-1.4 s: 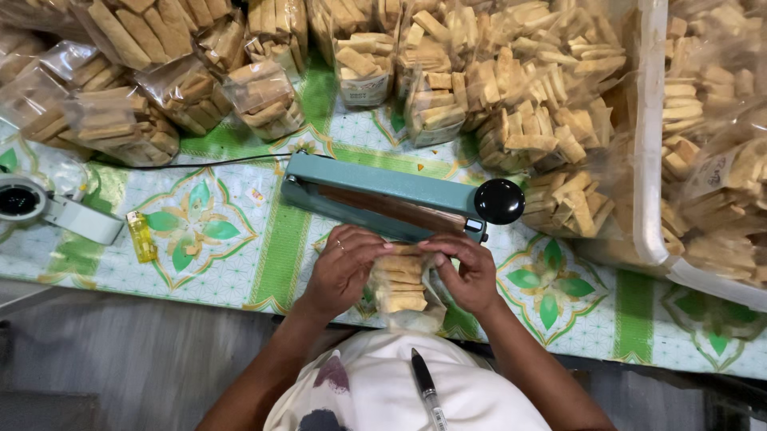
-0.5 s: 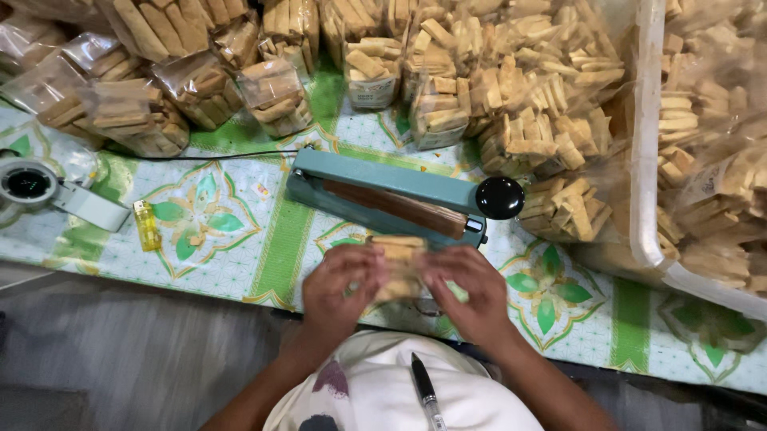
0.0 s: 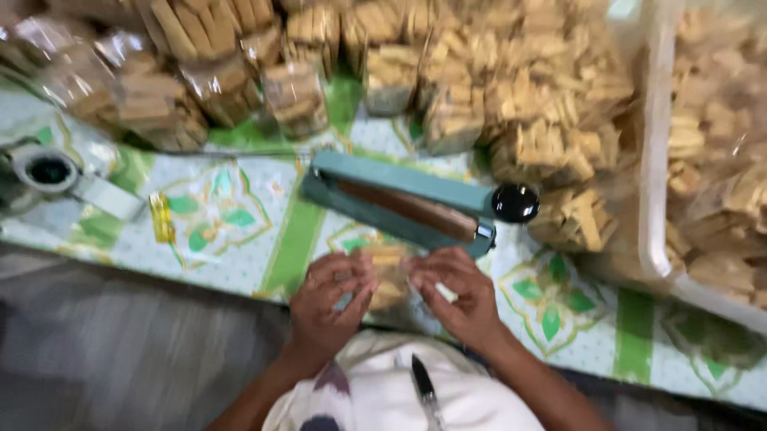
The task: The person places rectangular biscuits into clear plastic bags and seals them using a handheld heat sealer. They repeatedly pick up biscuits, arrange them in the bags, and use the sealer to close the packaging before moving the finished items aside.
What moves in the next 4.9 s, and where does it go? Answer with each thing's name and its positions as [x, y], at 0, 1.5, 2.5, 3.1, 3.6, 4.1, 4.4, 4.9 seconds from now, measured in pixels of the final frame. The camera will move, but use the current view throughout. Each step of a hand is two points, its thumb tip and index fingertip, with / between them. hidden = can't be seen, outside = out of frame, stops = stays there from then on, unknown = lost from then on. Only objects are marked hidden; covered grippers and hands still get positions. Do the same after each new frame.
clear bag of biscuits: [388, 280] [392, 261] [390, 263] [392, 270] [384, 270] [385, 273] [415, 280] [414, 257]
left hand: [372, 280]/[364, 274] [386, 281]/[382, 265] [383, 270]/[373, 251] [382, 274]/[378, 254] [381, 271]/[380, 230] [380, 277]/[383, 236] [412, 323]/[404, 238] [420, 245]/[420, 236]
right hand: [417, 281]/[411, 270] [410, 274]/[409, 264] [406, 273]/[400, 260] [410, 278]/[407, 268] [398, 276]/[399, 269] [402, 277]/[395, 265] [437, 261]/[436, 253] [436, 213]/[434, 208]

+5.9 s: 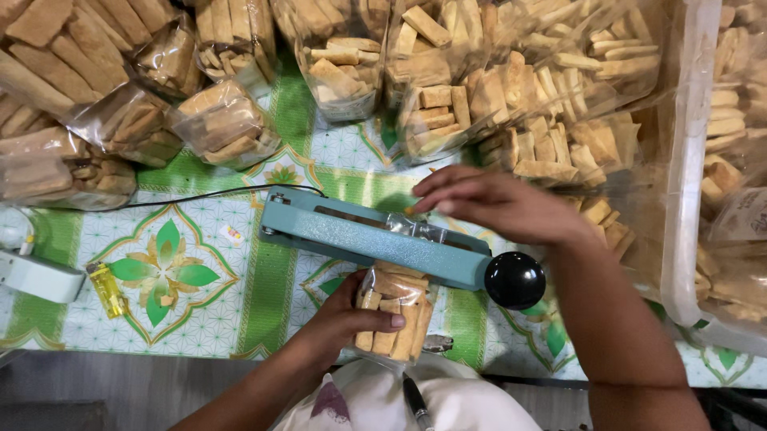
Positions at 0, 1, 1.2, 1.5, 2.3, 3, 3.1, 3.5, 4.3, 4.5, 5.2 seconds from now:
left hand: [397, 322]/[387, 277] [391, 326]/[388, 267] [384, 334]/[377, 270] [392, 344]/[381, 279] [390, 334]/[378, 282] [391, 332]/[376, 281] [390, 331]/[376, 282] [391, 330]/[384, 286] [393, 324]/[381, 284] stops
right hand: [439, 214]/[418, 215] [436, 231]/[434, 230] [435, 234]/[434, 231] [444, 204]/[435, 204] [441, 205]/[435, 212] [466, 195]/[454, 191] [466, 195]/[453, 192] [459, 204]/[448, 201] [418, 238]/[419, 234] [412, 247]/[422, 232] [412, 228]/[408, 223]

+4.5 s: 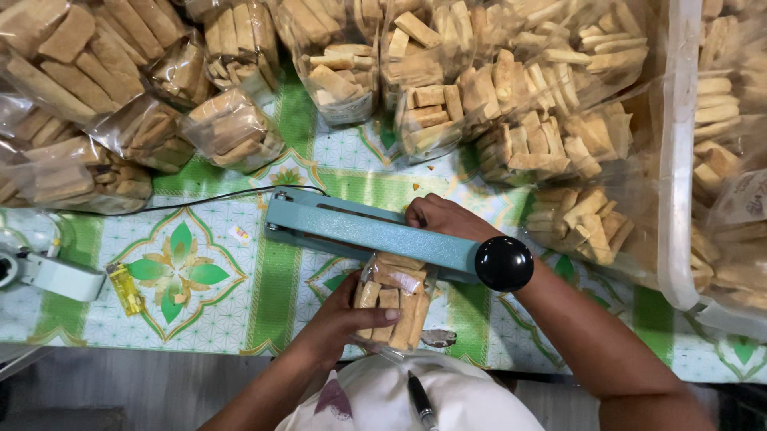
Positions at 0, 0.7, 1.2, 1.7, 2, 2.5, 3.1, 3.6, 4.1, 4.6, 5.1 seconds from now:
clear bag of biscuits: [394, 302] [395, 296] [392, 297] [385, 313] [375, 318] [172, 49] [185, 46] [188, 66] stops
clear bag of biscuits: [342, 84] [342, 84] [342, 84] [342, 84] [342, 84] [342, 84] [342, 84] [309, 95] [338, 385] [347, 313] [367, 284]
left hand: [393, 313]/[383, 278] [392, 311]/[381, 275] [387, 311]/[380, 273] [389, 356]/[360, 285] [364, 337]/[362, 332] [225, 104]/[207, 90] [297, 95]/[256, 32] [286, 42]/[270, 36] [343, 324]/[309, 329] [368, 395]/[316, 278] [387, 333]/[331, 264]
right hand: [411, 242]/[421, 228] [410, 223]/[407, 219] [435, 255]/[424, 225] [414, 311]/[405, 305] [401, 324]/[387, 309] [420, 325]/[408, 305] [434, 321]/[423, 308] [437, 326]/[426, 312] [408, 349]/[407, 274] [381, 336]/[386, 279] [434, 331]/[422, 322]

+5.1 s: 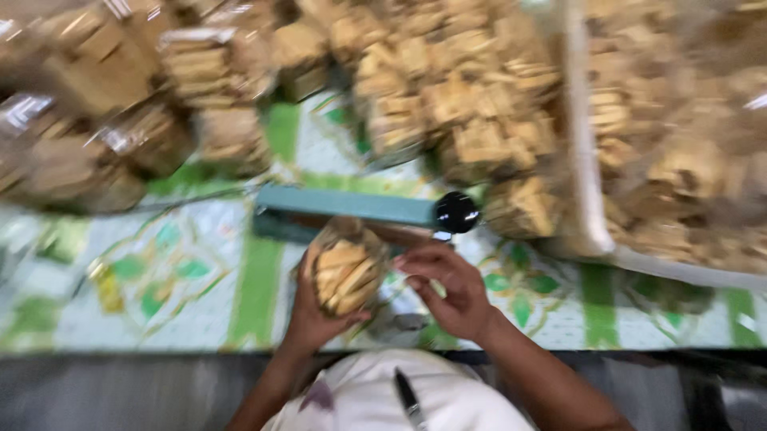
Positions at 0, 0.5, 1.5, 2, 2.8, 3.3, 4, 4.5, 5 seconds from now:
clear bag of biscuits: [346, 273] [370, 303] [374, 290] [375, 293] [369, 297] [369, 296] [369, 299] [373, 301] [375, 301]
left hand: [367, 318]/[315, 252] [379, 332]/[353, 255] [389, 316]/[341, 266] [386, 321]/[348, 273] [386, 331]/[334, 262] [383, 331]/[333, 263] [391, 340]/[335, 262] [386, 332]/[337, 257] [389, 330]/[345, 261]
right hand: [408, 280]/[398, 267] [390, 300]/[368, 270] [367, 315]/[372, 270] [364, 303]/[365, 273] [376, 316]/[365, 264] [370, 312]/[361, 262] [380, 309]/[371, 281] [393, 294]/[378, 275] [386, 304]/[386, 287]

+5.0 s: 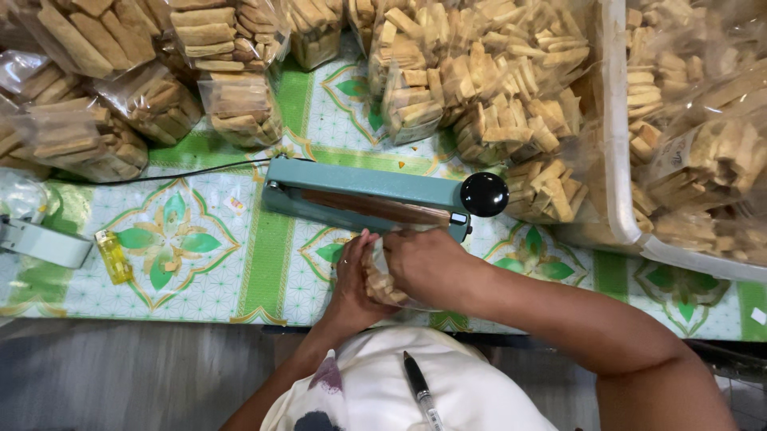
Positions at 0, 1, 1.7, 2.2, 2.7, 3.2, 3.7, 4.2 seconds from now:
left hand: [403, 306]/[362, 234] [411, 303]/[366, 228] [407, 305]/[372, 226] [423, 326]/[371, 238] [368, 298]/[364, 221] [363, 250]/[368, 243] [382, 289]/[377, 277] [374, 283]/[374, 283]
right hand: [403, 280]/[403, 262] [412, 261]/[404, 250] [467, 259]/[450, 228] [443, 263]/[408, 230] [436, 246]/[418, 219] [412, 241]/[409, 239] [430, 284]/[425, 263] [419, 285]/[417, 275]

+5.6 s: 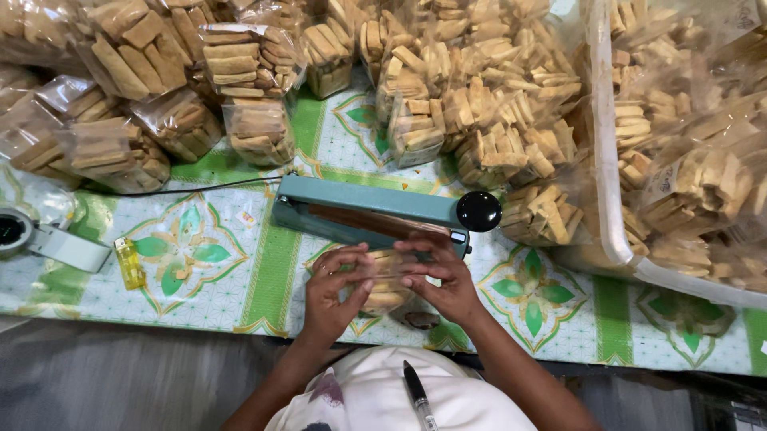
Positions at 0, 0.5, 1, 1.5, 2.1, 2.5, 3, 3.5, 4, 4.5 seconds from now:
clear bag of biscuits: [385, 281] [387, 285] [382, 283] [388, 291] [393, 290] [396, 289] [424, 294] [392, 271] stops
left hand: [370, 281]/[373, 274] [372, 294]/[375, 281] [368, 286]/[369, 281] [380, 289]/[366, 242] [380, 289]/[380, 285] [397, 320]/[388, 256] [431, 316]/[413, 262] [396, 263]/[399, 248] [393, 261]/[388, 251] [396, 265]/[392, 256]
right hand: [403, 284]/[402, 274] [405, 295]/[402, 282] [403, 287]/[400, 280] [402, 289]/[402, 273] [416, 292]/[408, 279] [409, 291]/[400, 278] [440, 256]/[450, 243] [405, 227]/[414, 225] [400, 214]/[394, 202] [409, 191]/[387, 181]

